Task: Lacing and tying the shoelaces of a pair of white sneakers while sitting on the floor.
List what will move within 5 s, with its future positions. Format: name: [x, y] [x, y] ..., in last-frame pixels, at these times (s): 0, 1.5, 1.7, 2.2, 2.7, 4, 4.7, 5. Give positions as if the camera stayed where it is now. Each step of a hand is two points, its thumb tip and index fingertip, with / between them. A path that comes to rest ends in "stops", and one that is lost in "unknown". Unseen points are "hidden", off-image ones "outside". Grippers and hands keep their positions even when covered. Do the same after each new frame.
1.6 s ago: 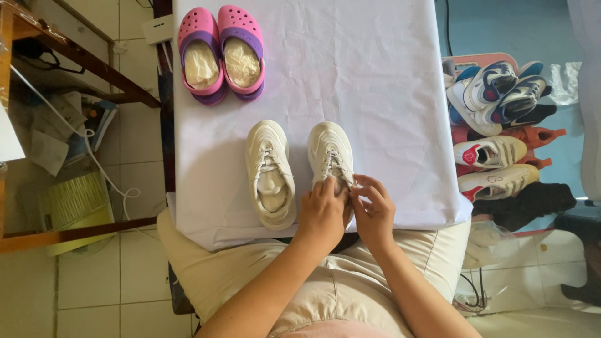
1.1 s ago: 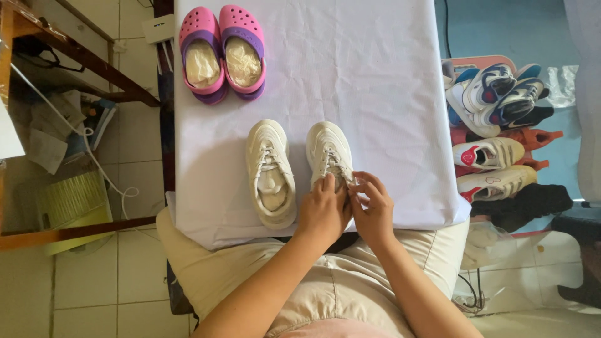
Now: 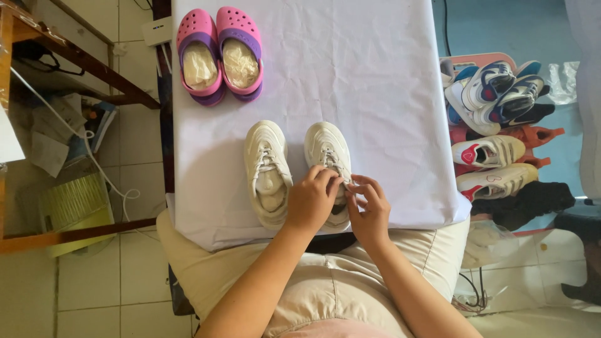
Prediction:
left hand: [341, 181]/[336, 179] [341, 181]/[339, 178] [342, 182]/[344, 178] [348, 183]/[346, 182] [351, 184]/[345, 176] [341, 182]/[308, 142] [337, 187]/[316, 156] [341, 185]/[316, 155]

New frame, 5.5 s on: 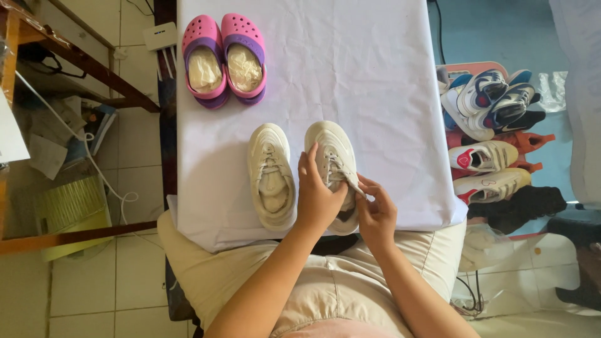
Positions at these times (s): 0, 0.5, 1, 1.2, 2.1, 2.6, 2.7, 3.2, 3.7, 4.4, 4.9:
white sneaker: [333, 175] [335, 173] [337, 168] [339, 166] [345, 166] [343, 167] [345, 168] [348, 169] [350, 171] [343, 168] [339, 166]
left hand: [344, 183]/[317, 142] [346, 189]/[293, 147] [350, 188]/[300, 137] [349, 195]/[306, 138] [344, 193]/[319, 140] [342, 179]/[317, 129] [344, 182]/[320, 132] [351, 187]/[323, 139] [351, 189]/[325, 142] [340, 185]/[313, 140] [343, 177]/[308, 132]
right hand: [360, 193]/[360, 192] [358, 201]/[358, 203] [353, 199]/[359, 204] [353, 196]/[360, 202] [343, 197]/[374, 156] [338, 198]/[372, 157] [339, 199]/[373, 159] [353, 181]/[358, 180] [360, 180]/[364, 183] [361, 173]/[378, 150] [341, 185]/[366, 151]

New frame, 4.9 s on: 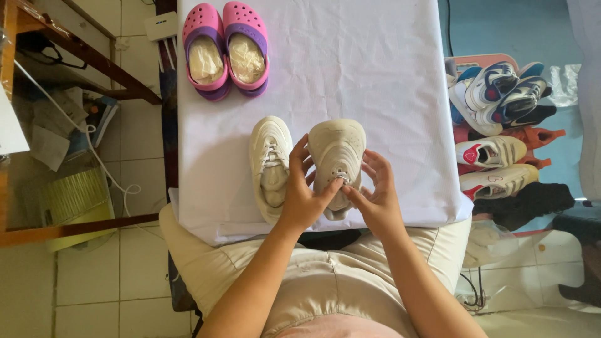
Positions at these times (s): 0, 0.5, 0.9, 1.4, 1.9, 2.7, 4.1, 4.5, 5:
left hand: [342, 179]/[307, 133] [341, 183]/[312, 137] [341, 181]/[311, 138] [341, 182]/[314, 137] [337, 182]/[311, 137] [331, 193]/[315, 135] [342, 192]/[308, 138] [343, 188]/[307, 145] [348, 189]/[315, 145]
right hand: [340, 187]/[366, 152] [344, 182]/[371, 157] [343, 183]/[371, 157] [345, 184]/[374, 159] [342, 186]/[373, 161] [350, 195]/[373, 155] [341, 204]/[368, 157] stops

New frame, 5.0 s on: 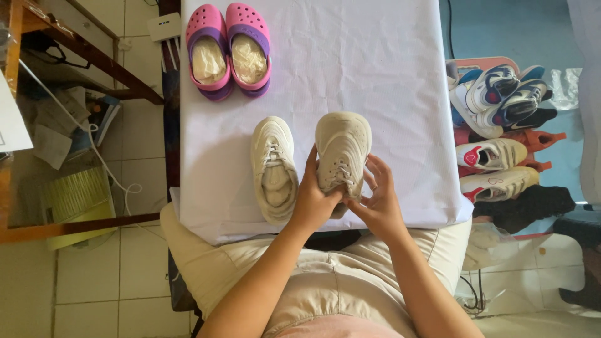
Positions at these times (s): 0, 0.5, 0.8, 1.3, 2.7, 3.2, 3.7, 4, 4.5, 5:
left hand: [349, 189]/[317, 144] [347, 193]/[318, 146] [332, 201]/[316, 147] [330, 193]/[320, 153] [338, 185]/[316, 163] [345, 200]/[308, 146] [343, 200]/[311, 147] [340, 200]/[311, 146] [341, 198]/[311, 145] [337, 200]/[309, 147]
right hand: [341, 202]/[370, 157] [341, 202]/[370, 156] [339, 202]/[366, 156] [344, 197]/[370, 152] [350, 187]/[361, 169] [362, 187]/[372, 185] [361, 177]/[360, 176] [368, 175]/[369, 178] [355, 182]/[368, 171] [367, 178]/[367, 179]

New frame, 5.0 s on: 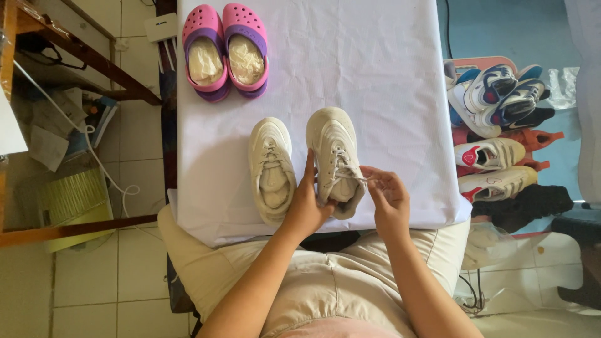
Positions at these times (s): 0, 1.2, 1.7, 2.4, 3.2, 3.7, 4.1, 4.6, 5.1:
left hand: [337, 202]/[309, 148] [336, 181]/[332, 179] [335, 184]/[334, 184] [341, 181]/[341, 175] [323, 170]/[323, 170] [318, 172]/[324, 157] [321, 175]/[326, 173] [322, 172]/[319, 173] [328, 181]/[322, 178]
right hand: [366, 179]/[366, 181] [352, 195]/[376, 163] [362, 190]/[368, 172] [356, 190]/[363, 175] [356, 187]/[359, 177] [349, 179]/[367, 164] [352, 185]/[360, 173] stops

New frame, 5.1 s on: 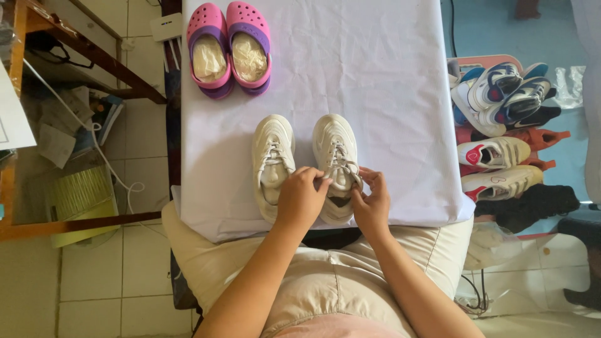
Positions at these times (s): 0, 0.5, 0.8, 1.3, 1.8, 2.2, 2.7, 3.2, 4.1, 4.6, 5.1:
left hand: [328, 182]/[323, 179] [314, 177]/[315, 179] [331, 181]/[320, 176] [332, 176]/[329, 173] [326, 180]/[327, 169] [323, 181]/[326, 168] [322, 182]/[323, 171] [322, 181]/[324, 171] [334, 176]/[332, 170] [339, 176]/[338, 173] [341, 179]/[340, 176]
right hand: [354, 187]/[360, 176] [356, 186]/[362, 176] [353, 187]/[360, 177] [351, 189]/[358, 182] [352, 189]/[359, 180] [353, 170]/[352, 157] [346, 184]/[357, 195] [355, 187]/[355, 196] [369, 187]/[367, 200] [362, 190]/[360, 203] [356, 200]/[359, 190]

